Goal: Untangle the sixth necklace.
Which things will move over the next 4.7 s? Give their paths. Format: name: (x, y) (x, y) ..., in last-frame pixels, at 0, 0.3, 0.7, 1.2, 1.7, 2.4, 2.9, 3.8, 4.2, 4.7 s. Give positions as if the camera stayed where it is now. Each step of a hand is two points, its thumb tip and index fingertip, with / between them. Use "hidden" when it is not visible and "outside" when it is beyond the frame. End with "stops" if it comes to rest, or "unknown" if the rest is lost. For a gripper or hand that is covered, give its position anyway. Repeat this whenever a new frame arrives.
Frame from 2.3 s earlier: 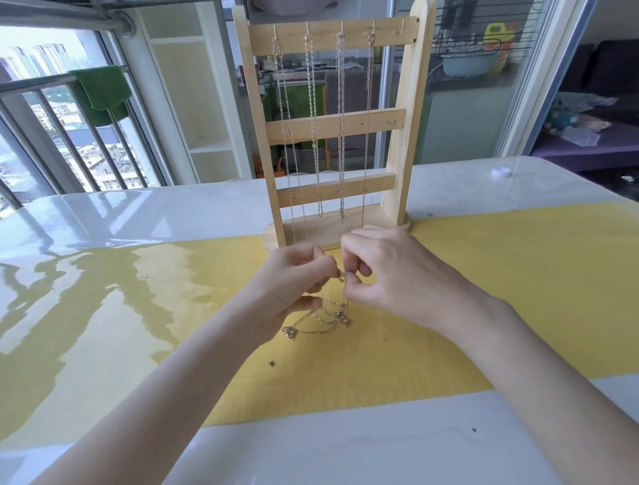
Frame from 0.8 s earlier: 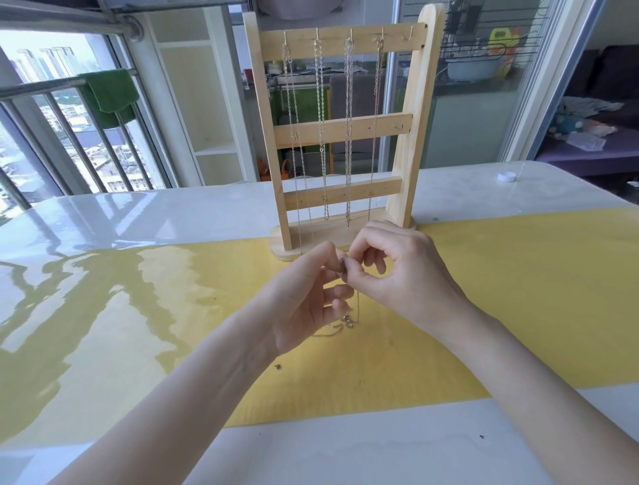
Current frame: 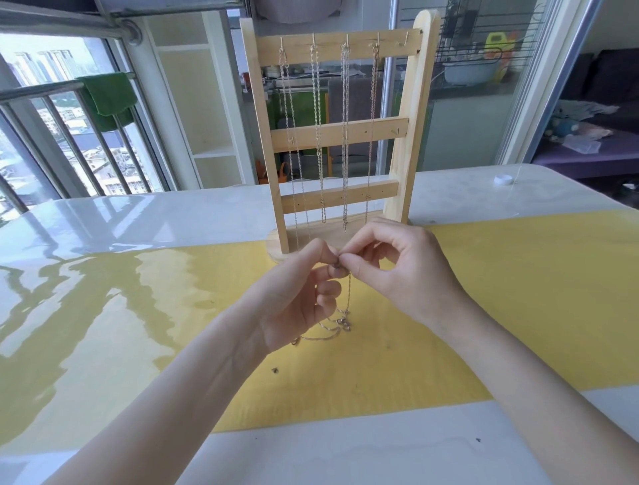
left hand: (341, 261)/(343, 260) (344, 252)/(347, 249) (351, 253)/(348, 266) (335, 248)/(342, 259) (340, 255)/(348, 272) (359, 273)/(356, 294) (338, 253)/(325, 246) (331, 240)/(344, 249) (333, 263)/(354, 280) (335, 243)/(331, 260)
right hand: (331, 254)/(339, 260) (344, 240)/(348, 249) (348, 249)/(352, 256) (348, 237)/(346, 250) (343, 262)/(342, 271) (354, 276)/(358, 290) (370, 253)/(374, 264) (354, 265)/(358, 268) (363, 236)/(368, 239) (388, 218)/(394, 224)

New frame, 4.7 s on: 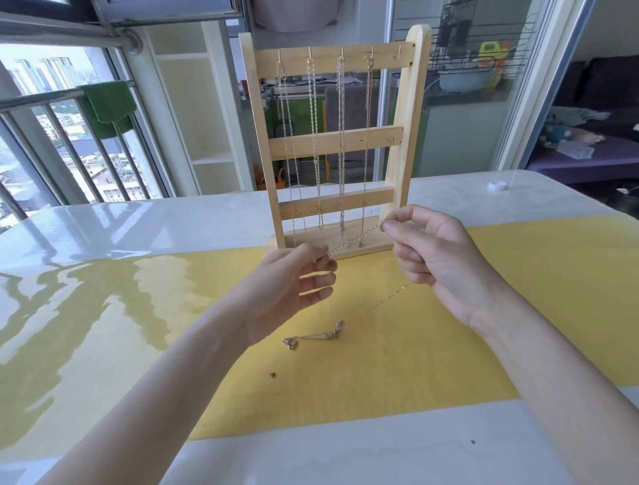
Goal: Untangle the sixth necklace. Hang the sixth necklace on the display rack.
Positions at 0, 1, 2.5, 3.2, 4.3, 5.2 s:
thin chain necklace with pendant: (344, 315) (317, 319) (354, 275) (355, 266) (339, 255) (347, 286)
left hand: (331, 249)/(328, 266) (319, 290)/(312, 301) (350, 282)/(351, 286) (344, 268)/(343, 277) (299, 223)/(296, 252) (314, 251)/(321, 265)
right hand: (384, 224)/(389, 230) (313, 320)/(312, 321) (359, 244)/(376, 267) (370, 245)/(374, 260) (367, 272)/(378, 277) (391, 196)/(388, 201)

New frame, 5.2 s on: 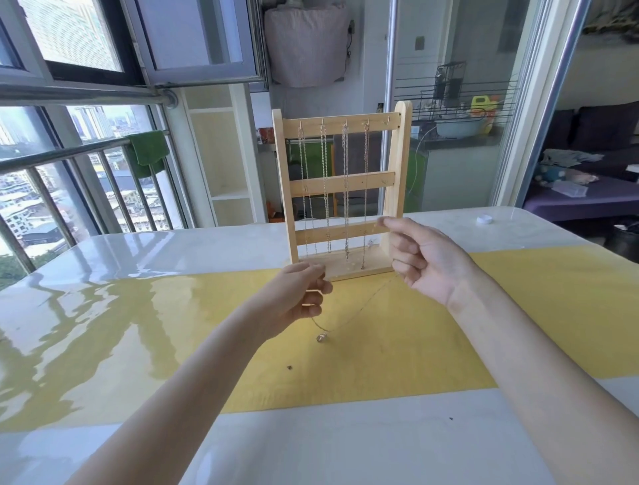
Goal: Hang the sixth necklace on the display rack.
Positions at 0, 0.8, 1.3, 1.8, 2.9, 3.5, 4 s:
thin chain necklace with pendant: (349, 292) (359, 271) (372, 265) (384, 251) (383, 189) (386, 206) (382, 208)
left hand: (324, 266)/(329, 276) (360, 213)/(373, 218) (358, 198)/(365, 197) (372, 160)/(383, 172) (376, 146)/(385, 152) (383, 201)/(385, 205) (378, 225)/(380, 231)
right hand: (381, 223)/(379, 226) (381, 199)/(375, 201) (377, 197)/(375, 197) (378, 170)/(377, 172) (388, 124)/(390, 126) (389, 213)/(385, 215) (388, 228)/(383, 234)

